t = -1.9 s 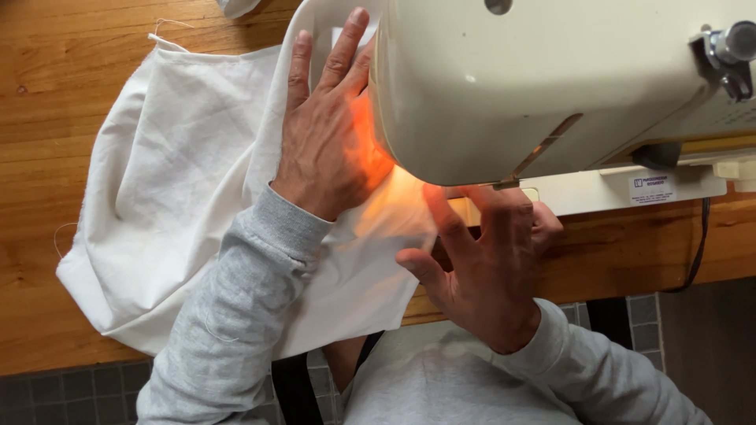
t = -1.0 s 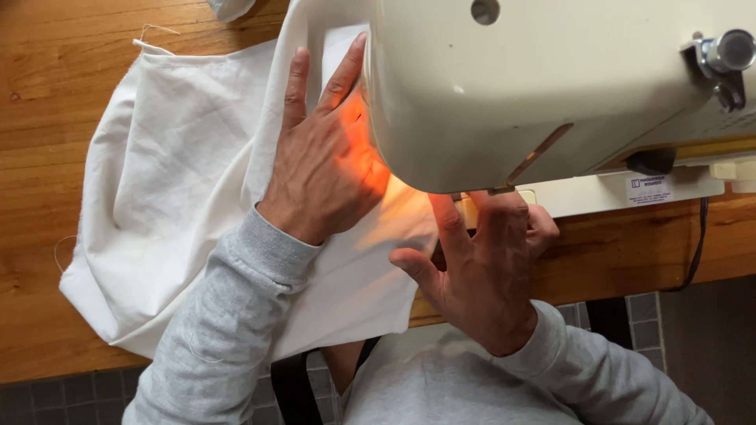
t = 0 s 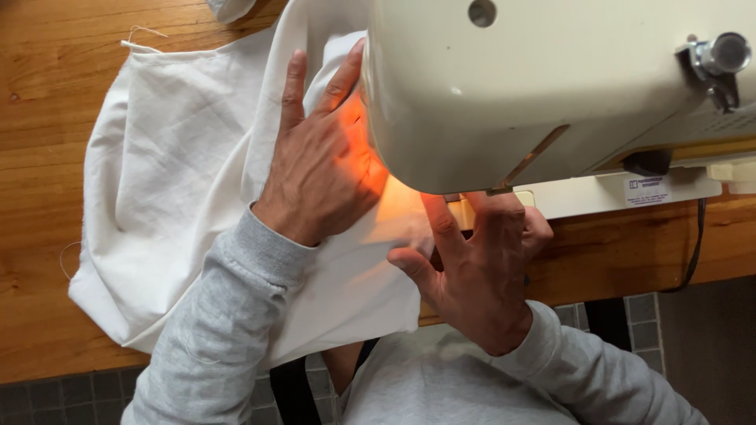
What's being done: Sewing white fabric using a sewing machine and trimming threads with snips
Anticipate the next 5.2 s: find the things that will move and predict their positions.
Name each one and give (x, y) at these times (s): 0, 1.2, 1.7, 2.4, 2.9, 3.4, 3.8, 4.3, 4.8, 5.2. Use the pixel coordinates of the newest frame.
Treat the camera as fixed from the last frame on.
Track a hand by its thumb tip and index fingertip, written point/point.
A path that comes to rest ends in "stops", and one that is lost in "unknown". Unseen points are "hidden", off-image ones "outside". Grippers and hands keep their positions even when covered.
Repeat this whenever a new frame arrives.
white fabric: (230, 183) (232, 178) (234, 175) (233, 175) (225, 172) (235, 169) (236, 167) (239, 162) (234, 160) (229, 163)
left hand: (375, 136)/(407, 89) (376, 139)/(407, 107) (367, 135)/(409, 84) (375, 135)/(409, 82) (372, 128)/(408, 58) (369, 136)/(405, 93) (367, 126)/(406, 57) (378, 137)/(408, 81) (380, 128)/(411, 86) (391, 146)/(415, 84)

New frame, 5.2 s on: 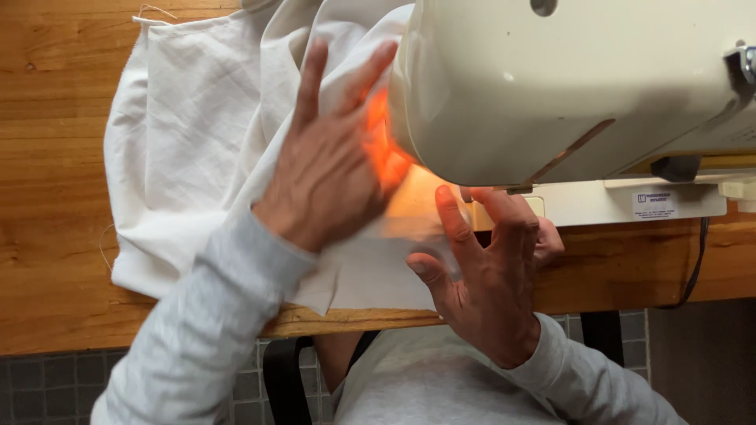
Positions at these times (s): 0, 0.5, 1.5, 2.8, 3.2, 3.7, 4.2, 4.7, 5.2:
white fabric: (248, 148) (250, 142) (248, 136) (244, 134) (244, 131) (243, 129) (238, 126) (246, 127) (246, 126)
left hand: (410, 143)/(438, 82) (403, 147)/(430, 97) (396, 119)/(431, 80) (409, 120)/(436, 57) (384, 130)/(426, 100) (395, 119)/(433, 85) (402, 113)/(429, 73) (398, 142)/(428, 112) (397, 127)/(425, 76)
right hand: (411, 262)/(440, 193) (409, 262)/(430, 197) (412, 258)/(435, 198) (409, 262)/(435, 199) (409, 257)/(435, 197) (418, 251)/(442, 196) (418, 251)/(440, 200) (423, 248)/(443, 199) (421, 255)/(436, 204)

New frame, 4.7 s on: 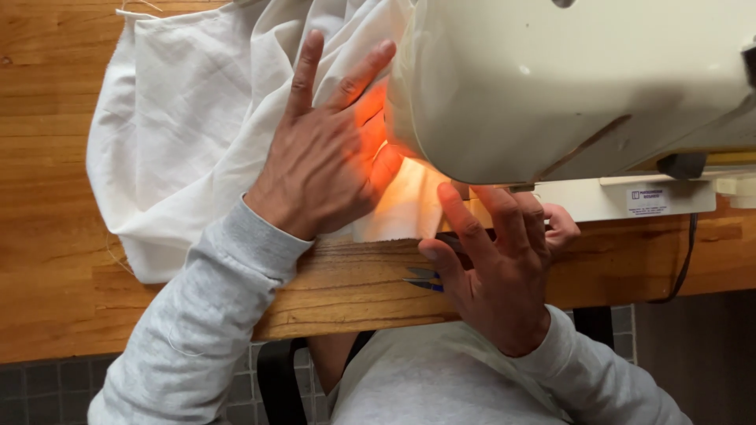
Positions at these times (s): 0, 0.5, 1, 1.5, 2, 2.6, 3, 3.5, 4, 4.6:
white fabric: (242, 124) (242, 122) (244, 118) (245, 119) (243, 116) (239, 120) (230, 117) (250, 96) (227, 105) (204, 98)
blue-handled scissors: hidden hidden hidden hidden hidden hidden (456, 242) (456, 242) (456, 242) (473, 255)
left hand: (397, 140)/(426, 109) (396, 124)/(424, 73) (396, 138)/(427, 78) (391, 136)/(424, 99) (408, 130)/(428, 70) (407, 119)/(416, 45) (373, 109)/(412, 22) outside/(492, 30) (373, 66)/(405, 30) (372, 143)/(352, 146)
right hand: (423, 246)/(441, 197) (421, 253)/(435, 202) (420, 248)/(436, 196) (421, 244)/(440, 192) (418, 247)/(443, 195) (434, 254)/(448, 199) (452, 273)/(458, 225) (457, 295)/(449, 261) (464, 291)/(460, 273) (489, 273)/(494, 270)

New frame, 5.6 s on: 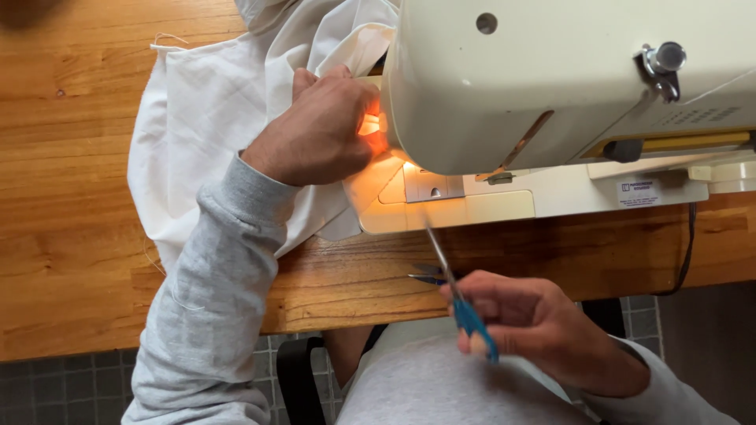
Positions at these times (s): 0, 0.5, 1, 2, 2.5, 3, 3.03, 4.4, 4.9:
white fabric: (246, 116) (250, 109) (250, 104) (293, 252) (318, 254) (324, 280) (318, 265) (323, 257) (333, 262)
blue-handled scissors: (458, 301) (429, 235) (423, 253) (537, 245) stops
dark blue thread snips: (432, 277) hidden hidden hidden hidden hidden hidden hidden (459, 283)
left hand: (366, 142)/(364, 145) (362, 134)/(348, 131) (359, 144)/(342, 143) outside (468, 423)/(463, 409) (456, 391)/(465, 388) (447, 372)/(459, 382) (434, 282)/(429, 282) (425, 293)/(428, 286)
right hand: (472, 341)/(441, 297) (441, 267)/(412, 237) (439, 291)/(417, 251) (413, 314)/(405, 279) (424, 291)/(427, 291) (437, 286)/(431, 276) (435, 286)/(429, 273) (446, 289)/(432, 278) (470, 303)/(476, 282)

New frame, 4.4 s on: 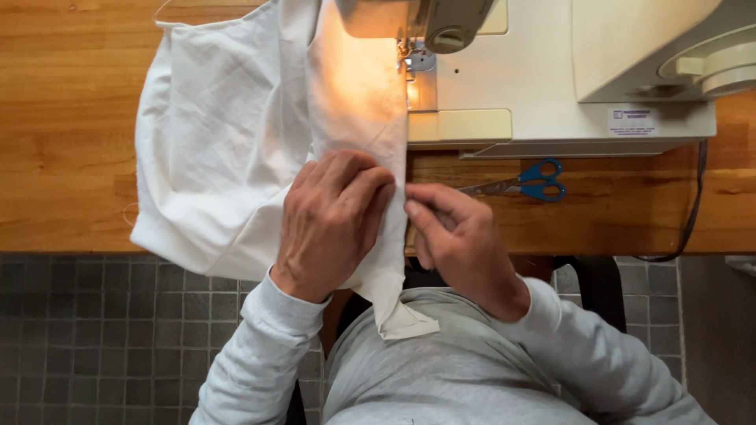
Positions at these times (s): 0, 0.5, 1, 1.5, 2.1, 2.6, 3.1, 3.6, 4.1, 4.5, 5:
white fabric: (281, 148) (283, 140) (279, 141) (273, 148) stops
dark blue thread snips: hidden (434, 217) (478, 215) (493, 227) (454, 222) (397, 214) (401, 218) (409, 217) (414, 213) (405, 216) (419, 217)
left hand: (390, 180)/(387, 184) (378, 190)/(384, 185) (369, 205)/(359, 199) (388, 211)/(395, 172) (346, 226)/(375, 192) (354, 229)/(373, 192) (363, 229)/(378, 192) (366, 231)/(382, 192) (365, 231)/(382, 194) (368, 233)/(388, 198) (372, 236)/(394, 199)
right hand: (412, 208)/(400, 199) (440, 231)/(446, 208) (483, 226)/(493, 219) (509, 243)/(509, 242) (459, 237)/(449, 208) (398, 232)/(404, 205) (403, 231)/(407, 210) (411, 228)/(419, 208) (415, 227)/(421, 209) (407, 230)/(415, 207) (421, 226)/(430, 207)

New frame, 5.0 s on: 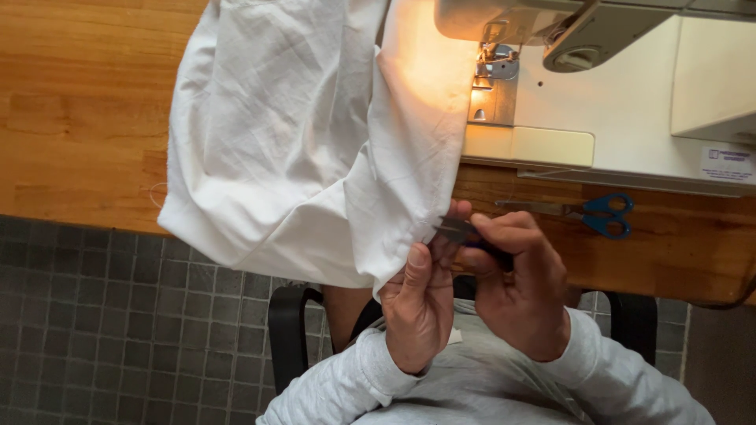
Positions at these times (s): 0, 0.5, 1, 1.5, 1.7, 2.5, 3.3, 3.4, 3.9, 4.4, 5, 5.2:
white fabric: (315, 144) (316, 141) (319, 142) (321, 141) (322, 140) (319, 149) (309, 165) (300, 176) (305, 208) (345, 274) (383, 316) (389, 324)
dark blue thread snips: (472, 237) (479, 242) (475, 245) (482, 244) (489, 284) (496, 312) (467, 193) (462, 189) (475, 193) (549, 348) outside outside
left hand: (418, 251)/(443, 213) (420, 250)/(443, 211) (424, 250)/(447, 212) (426, 252)/(449, 214) (424, 253)/(453, 218) (427, 266)/(450, 221) (365, 308)/(351, 263) (350, 321)/(331, 283) (341, 360)/(332, 328) (419, 408)/(437, 352) outside/(540, 397) outside
right hand: (473, 247)/(487, 229) (478, 254)/(487, 236) (473, 258)/(484, 242) (480, 260)/(490, 241) (468, 290)/(493, 209) (500, 333)/(441, 263) (429, 199)/(410, 195) (424, 196)/(412, 196) (429, 202)/(444, 210) (491, 363)/(499, 358) (560, 386)/(582, 383) (544, 399)/(566, 406)

